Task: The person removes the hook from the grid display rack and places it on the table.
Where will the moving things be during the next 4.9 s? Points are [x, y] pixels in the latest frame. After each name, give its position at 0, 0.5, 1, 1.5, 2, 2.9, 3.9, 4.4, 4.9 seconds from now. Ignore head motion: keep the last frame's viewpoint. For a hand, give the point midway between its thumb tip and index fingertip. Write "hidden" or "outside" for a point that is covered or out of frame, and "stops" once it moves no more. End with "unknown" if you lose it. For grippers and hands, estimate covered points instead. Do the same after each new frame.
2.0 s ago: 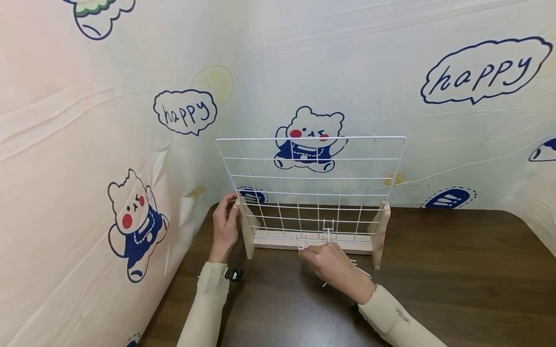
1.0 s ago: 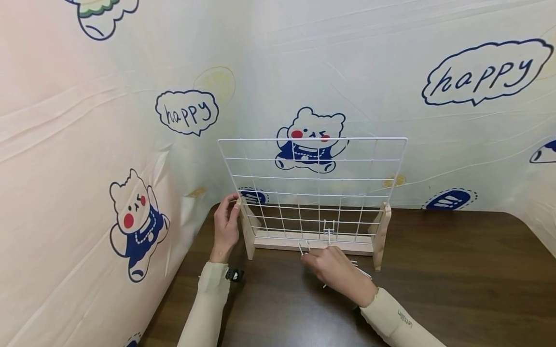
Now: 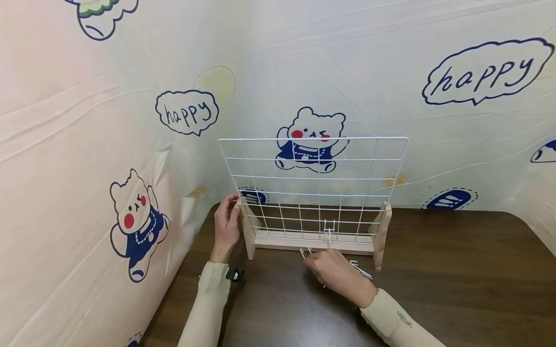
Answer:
white metal hook: [307, 254] [307, 254] [308, 255] [305, 257] [302, 259] [301, 263] stops
right hand: [307, 266] [308, 267] [307, 268] [303, 271] [301, 274] [295, 278] [295, 285] stops

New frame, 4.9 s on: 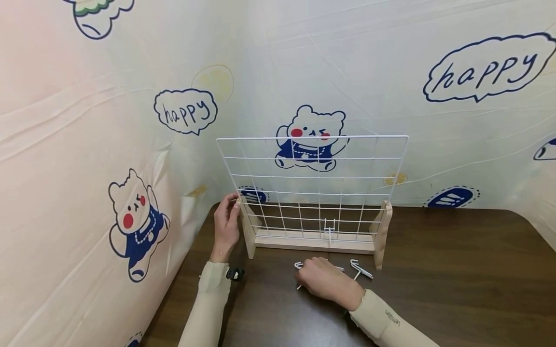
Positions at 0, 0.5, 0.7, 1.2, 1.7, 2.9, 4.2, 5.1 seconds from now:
right hand: [297, 283] [293, 286] [294, 285] [295, 279] [299, 273] [313, 264] [326, 247] [323, 246]

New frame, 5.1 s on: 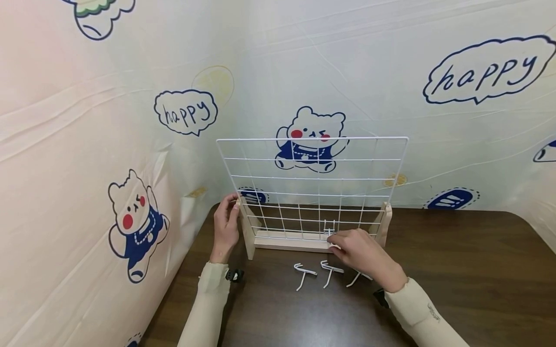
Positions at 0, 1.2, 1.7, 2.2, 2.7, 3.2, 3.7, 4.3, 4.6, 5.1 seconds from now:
white metal hook: [329, 230] [330, 230] [330, 230] [329, 227] [329, 225] [323, 230] [311, 235] [302, 240] [298, 246] [290, 251]
right hand: [323, 247] [321, 246] [322, 244] [321, 240] [322, 237] [315, 241] [307, 247] [298, 252] [292, 257] [284, 263]

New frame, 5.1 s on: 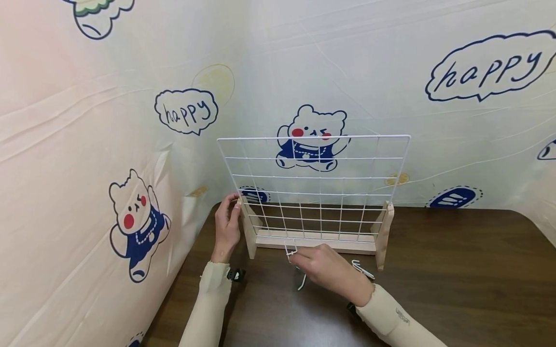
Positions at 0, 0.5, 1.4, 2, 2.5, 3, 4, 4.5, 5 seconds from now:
white metal hook: [291, 251] [286, 256] [281, 259] [279, 263] [278, 265] [277, 266] [267, 270] stops
right hand: [285, 262] [284, 266] [280, 270] [275, 274] [276, 276] [276, 277] [264, 281] [261, 285] [261, 290]

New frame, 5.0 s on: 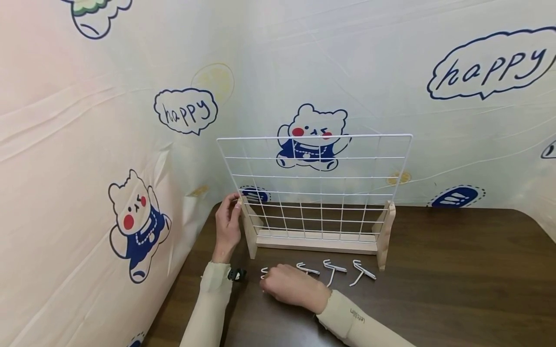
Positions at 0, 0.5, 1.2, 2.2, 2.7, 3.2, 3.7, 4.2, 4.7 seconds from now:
right hand: [262, 291] [261, 293] [259, 296] [261, 297] [256, 300] [256, 302] [260, 301] [270, 296] [281, 294]

